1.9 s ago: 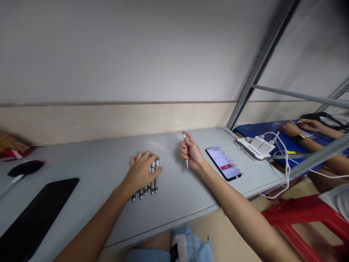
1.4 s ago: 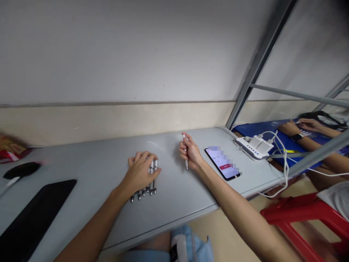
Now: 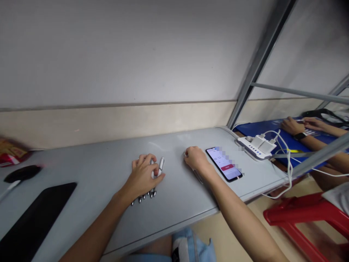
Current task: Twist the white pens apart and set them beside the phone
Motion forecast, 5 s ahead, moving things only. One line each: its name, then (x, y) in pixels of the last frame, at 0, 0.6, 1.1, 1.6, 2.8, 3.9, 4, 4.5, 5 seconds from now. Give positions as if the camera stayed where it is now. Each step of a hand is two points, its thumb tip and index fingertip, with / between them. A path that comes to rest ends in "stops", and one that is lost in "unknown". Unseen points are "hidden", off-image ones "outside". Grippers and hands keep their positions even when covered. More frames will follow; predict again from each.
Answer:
white pen with grey grip: (158, 175) (160, 172) (164, 158) (166, 157) (165, 159) (164, 163) (164, 163) (165, 158) (162, 155)
left hand: (161, 174)/(154, 178) (162, 172)/(157, 177) (157, 162)/(159, 161) (155, 161)/(156, 163) (159, 164)/(159, 165) (160, 165)/(160, 170) (160, 164)/(160, 170) (160, 164)/(166, 160) (155, 160)/(160, 159)
right hand: (188, 157)/(187, 157) (180, 160)/(174, 149) (169, 159)/(169, 162) (171, 153)/(175, 164) (173, 161)/(169, 160) (164, 165)/(163, 163) (164, 165)/(163, 163) (172, 159)/(167, 158) (177, 145)/(171, 147)

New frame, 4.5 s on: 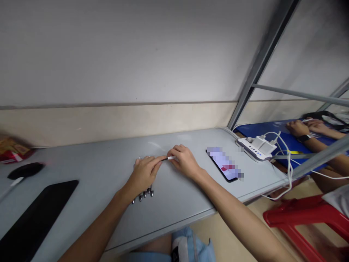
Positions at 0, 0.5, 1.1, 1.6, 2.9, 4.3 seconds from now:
left hand: (161, 163)/(166, 159) (156, 159)/(161, 158) (160, 162)/(163, 161) (161, 164)/(162, 166) (161, 164)/(162, 166) (158, 162)/(160, 163)
right hand: (173, 159)/(168, 157) (178, 145)/(172, 147) (170, 159)/(166, 157) (165, 161)/(164, 160) (166, 163)/(164, 159) (172, 158)/(173, 159)

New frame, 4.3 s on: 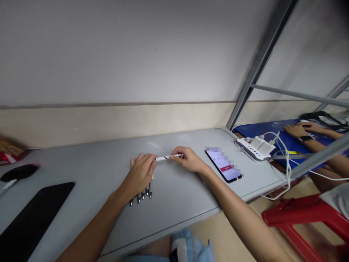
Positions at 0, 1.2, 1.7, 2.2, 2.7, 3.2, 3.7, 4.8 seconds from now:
white pen with grey grip: (166, 157) (165, 162) (185, 151) (188, 153) (189, 151) (188, 164) (191, 166) (193, 170)
left hand: (157, 162)/(158, 164) (152, 164)/(155, 169) (155, 165)/(156, 162) (153, 168)/(153, 166) (158, 169)/(154, 166) (160, 170)/(156, 167) (160, 170)/(156, 168) (162, 172)/(152, 176)
right hand: (171, 158)/(172, 160) (170, 160)/(172, 169) (185, 139)/(182, 138) (186, 138)/(185, 135) (186, 138)/(185, 137) (180, 151)/(180, 151) (187, 158)/(181, 153) (188, 160)/(183, 154)

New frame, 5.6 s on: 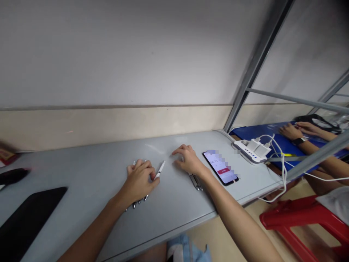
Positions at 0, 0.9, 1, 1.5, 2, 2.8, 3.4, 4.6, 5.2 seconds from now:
white pen with grey grip: (156, 177) (161, 161) (161, 161) (162, 161) (162, 162) (160, 161) (160, 164) (160, 166) (156, 159)
left hand: (157, 177)/(152, 182) (155, 166)/(156, 164) (155, 166)/(156, 165) (154, 166)/(156, 167) (149, 167)/(151, 172) (151, 165)/(152, 171) (154, 168)/(155, 167) (157, 170)/(156, 172) (149, 164)/(155, 161)
right hand: (177, 163)/(172, 155) (168, 156)/(170, 168) (169, 155)/(170, 168) (169, 154)/(171, 168) (169, 155)/(174, 167) (166, 161)/(164, 159) (167, 165)/(165, 162) (167, 166)/(163, 166) (176, 151)/(172, 149)

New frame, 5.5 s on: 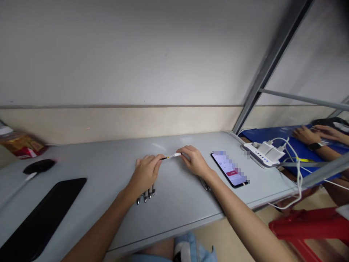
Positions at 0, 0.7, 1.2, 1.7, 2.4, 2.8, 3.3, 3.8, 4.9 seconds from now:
white pen with grey grip: (169, 156) (168, 161) (167, 164) (170, 162) (170, 160) (170, 159) (170, 159) (169, 160) (172, 156)
left hand: (160, 162)/(164, 161) (163, 164)/(163, 166) (164, 165)/(167, 168) (164, 165)/(165, 165) unknown
right hand: (182, 156)/(177, 155) (176, 161)/(170, 160) (175, 165)/(168, 163) (175, 165)/(171, 159) (178, 160)/(178, 159) (178, 162)/(177, 158) (178, 161)/(178, 159) (178, 160)/(178, 163) (180, 153)/(180, 157)

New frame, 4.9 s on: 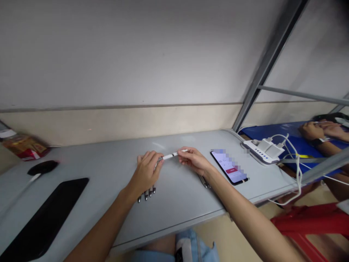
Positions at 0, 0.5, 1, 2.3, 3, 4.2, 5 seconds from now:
white pen with grey grip: (172, 155) (193, 154) (194, 154) (194, 156) (190, 166) (195, 171) (195, 171)
white pen with grey grip: hidden (156, 176) (156, 176) (156, 177) (157, 176) (162, 170) (172, 158)
left hand: (161, 162)/(164, 161) (154, 166)/(155, 162) (160, 167)/(159, 163) (159, 169)/(160, 164) (163, 170)/(164, 165) (163, 169)/(166, 166) (165, 163)/(166, 163)
right hand: (179, 152)/(179, 155) (194, 139)/(191, 136) (194, 139)/(192, 137) (193, 139)/(191, 139) (185, 154)/(184, 153) (187, 153)/(186, 150) (178, 154)/(180, 160)

